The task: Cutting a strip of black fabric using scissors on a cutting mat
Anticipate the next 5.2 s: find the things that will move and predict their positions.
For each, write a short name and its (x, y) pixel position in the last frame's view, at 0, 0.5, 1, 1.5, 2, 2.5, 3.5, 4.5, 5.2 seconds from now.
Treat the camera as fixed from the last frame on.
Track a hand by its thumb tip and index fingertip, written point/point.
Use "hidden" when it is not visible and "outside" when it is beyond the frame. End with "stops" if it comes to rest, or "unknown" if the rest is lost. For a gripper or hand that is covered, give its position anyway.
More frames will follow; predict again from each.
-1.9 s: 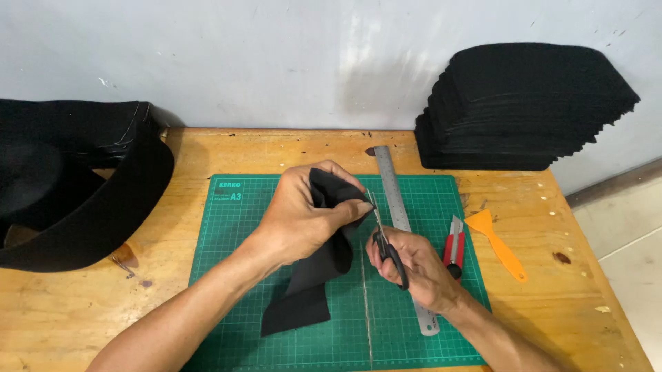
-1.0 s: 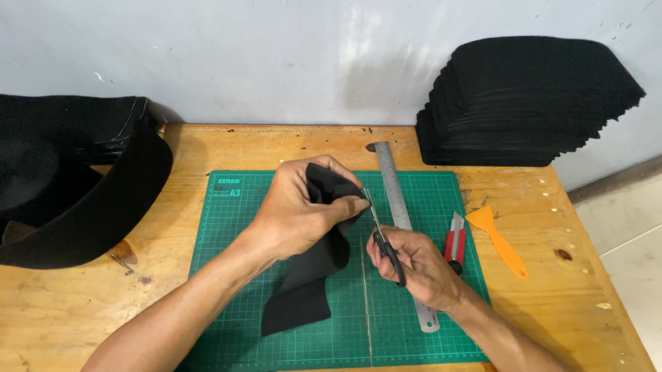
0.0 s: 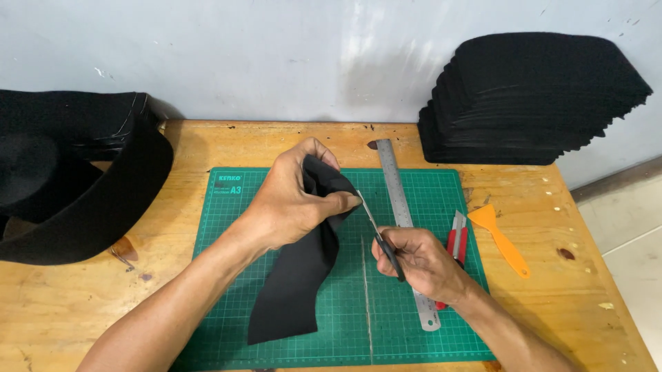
black fabric strip: (306, 255) (305, 255) (322, 250) (347, 260) (346, 262) (339, 250) (354, 259) (375, 247) (333, 225)
black-handled scissors: (379, 236) (379, 234) (422, 203) (434, 203) (432, 188) (469, 172) (406, 211) (421, 220) (396, 220)
left hand: (358, 202)/(333, 175) (357, 198)/(332, 174) (355, 180)/(343, 164) (372, 190)/(358, 175) (379, 199)/(373, 198) (364, 177)/(358, 182) (391, 208)/(379, 220) (402, 222)/(395, 226) (360, 178)/(361, 184)
right hand: (377, 256)/(380, 269) (377, 254)/(377, 266) (415, 217)/(409, 241) (414, 225)/(402, 218) (412, 210)/(435, 188) (442, 189)/(458, 177) (389, 234)/(408, 206) (392, 235)/(432, 222) (392, 239)/(395, 252)

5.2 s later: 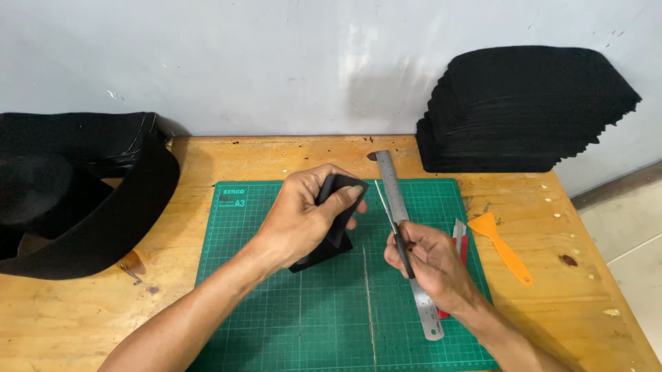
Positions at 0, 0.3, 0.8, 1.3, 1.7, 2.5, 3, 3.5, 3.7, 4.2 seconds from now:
black fabric strip: (333, 236) (334, 238) (337, 241) (343, 241) (357, 254) (358, 256) (356, 258) (352, 262) (348, 263) (343, 261)
left hand: (358, 189)/(360, 196) (360, 191)/(364, 197) (362, 193)/(366, 200) (367, 192)/(364, 201) (378, 204)/(376, 216) (379, 204)/(378, 218) (382, 208)/(381, 221) (379, 209)/(379, 221) (379, 209)/(378, 221) (376, 209)/(374, 223)
right hand: (391, 249)/(395, 261) (382, 251)/(394, 267) (378, 251)/(391, 267) (385, 251)/(382, 264) (382, 258)/(379, 260) (385, 259)/(372, 247) (387, 261)/(371, 249) (382, 266)/(367, 248) stops

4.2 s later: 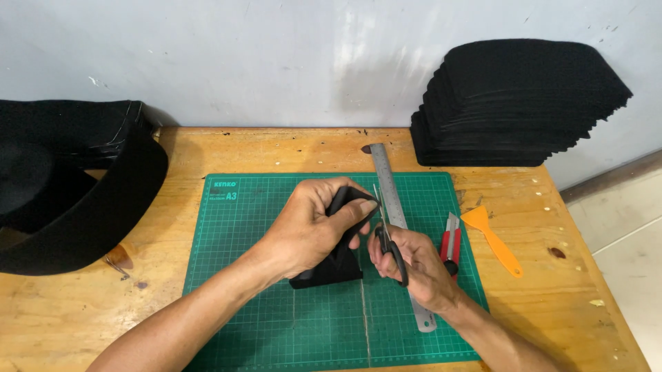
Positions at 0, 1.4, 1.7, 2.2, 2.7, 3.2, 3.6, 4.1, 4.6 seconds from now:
black fabric strip: (339, 256) (332, 256) (333, 256) (325, 256) (319, 257) (312, 256) (324, 231) (324, 243) (318, 247)
black-handled scissors: (386, 236) (384, 237) (385, 236) (382, 238) (379, 238) (379, 237) (403, 219) (391, 230) (384, 234)
left hand: (373, 203)/(370, 217) (370, 204)/(371, 214) (371, 206)/(370, 216) (367, 208)/(364, 221) (357, 212)/(363, 222) (352, 211)/(356, 223) (355, 185)/(362, 191) (359, 201)/(364, 208) (355, 204)/(360, 212)
right hand: (382, 258)/(359, 245) (382, 262)/(378, 269) (384, 257)/(378, 268) (387, 257)/(379, 271) (371, 261)/(384, 275) (370, 263)/(385, 274) (396, 233)/(397, 255) (387, 250)/(392, 266) (375, 255)/(383, 268)

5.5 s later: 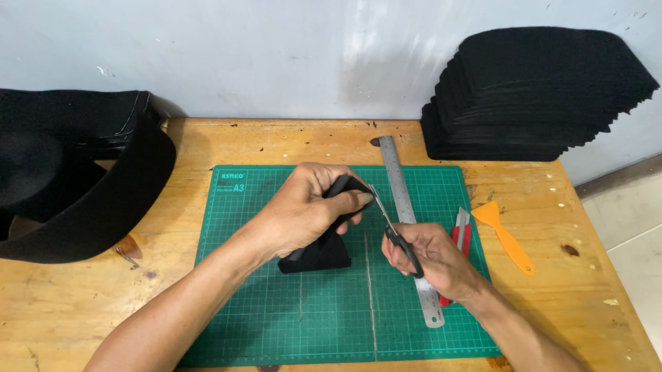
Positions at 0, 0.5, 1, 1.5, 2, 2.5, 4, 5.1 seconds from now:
black fabric strip: (326, 242) (325, 243) (324, 243) (324, 244) (323, 222) (343, 225) (326, 246) (346, 222)
black-handled scissors: (392, 229) (391, 229) (390, 229) (389, 228) (421, 209) (416, 214) (395, 230) (427, 197)
left hand: (364, 199)/(371, 206) (363, 201)/(370, 207) (362, 199)/(368, 206) (362, 198)/(369, 204) (357, 175)/(365, 180) (367, 172)/(369, 175) (367, 202)/(373, 207) (378, 176)/(376, 171)
right hand: (386, 250)/(395, 268) (381, 251)/(394, 266) (377, 247)/(396, 265) (380, 247)/(393, 265) (409, 229)/(410, 250) (418, 241)/(402, 250) (381, 252)/(395, 267) (414, 212)/(415, 231)

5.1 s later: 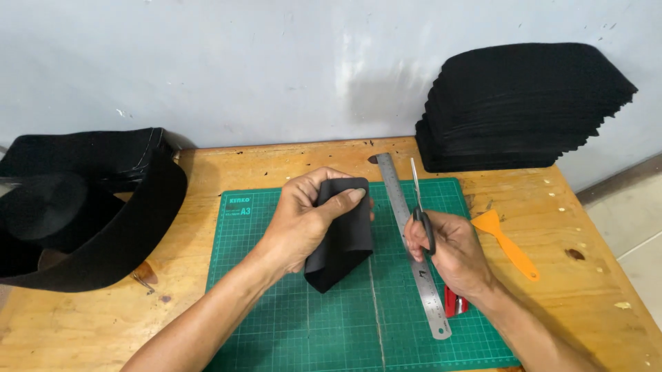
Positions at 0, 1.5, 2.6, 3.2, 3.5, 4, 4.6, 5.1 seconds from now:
black fabric strip: (342, 238) (363, 262) (367, 272) (373, 286) (374, 287) (370, 226) (339, 231) (358, 258)
black-handled scissors: (421, 210) (396, 231) (430, 208) (453, 194) (415, 218) (476, 177) (411, 217) (390, 230)
left hand: (369, 193)/(368, 188) (373, 201)/(372, 200) (384, 215)/(380, 211) (395, 241)/(382, 225) (399, 244)/(386, 226) (317, 212)/(321, 191) (317, 175)/(304, 154) (378, 221)/(357, 179)
right hand: (410, 225)/(412, 243) (390, 247)/(400, 266) (411, 221)/(405, 227) (430, 209)/(435, 195) (397, 234)/(404, 217) (456, 191)/(465, 177) (403, 240)/(410, 234) (378, 250)/(389, 246)

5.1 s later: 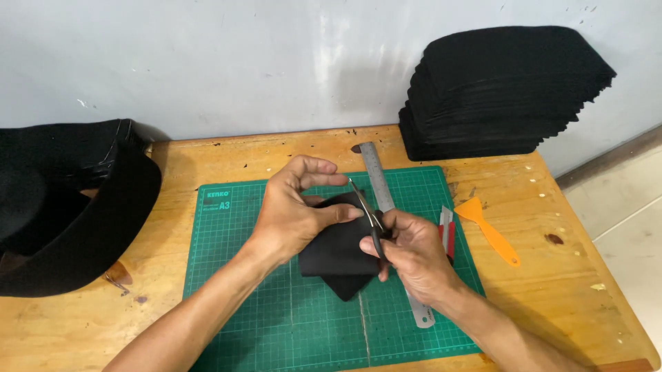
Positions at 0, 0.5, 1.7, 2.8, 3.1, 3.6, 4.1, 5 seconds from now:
black fabric strip: (339, 251) (332, 242) (327, 246) (338, 257) (339, 259) (340, 260) (340, 259) (329, 259)
black-handled scissors: (372, 221) (370, 221) (374, 225) (377, 228) (375, 233) stops
left hand: (359, 213)/(337, 170) (351, 198)/(332, 201) (347, 190)/(325, 190) (357, 198)/(338, 201) (357, 199)/(338, 202) (357, 200)/(339, 204) (358, 202)/(340, 205) (355, 203)/(333, 205)
right hand: (360, 242)/(372, 238) (358, 244)/(370, 244) (370, 243)/(379, 256) (370, 251)/(376, 257) (369, 250)/(366, 257) (367, 251)/(354, 249) (366, 252)/(373, 262) (369, 255)/(375, 264)

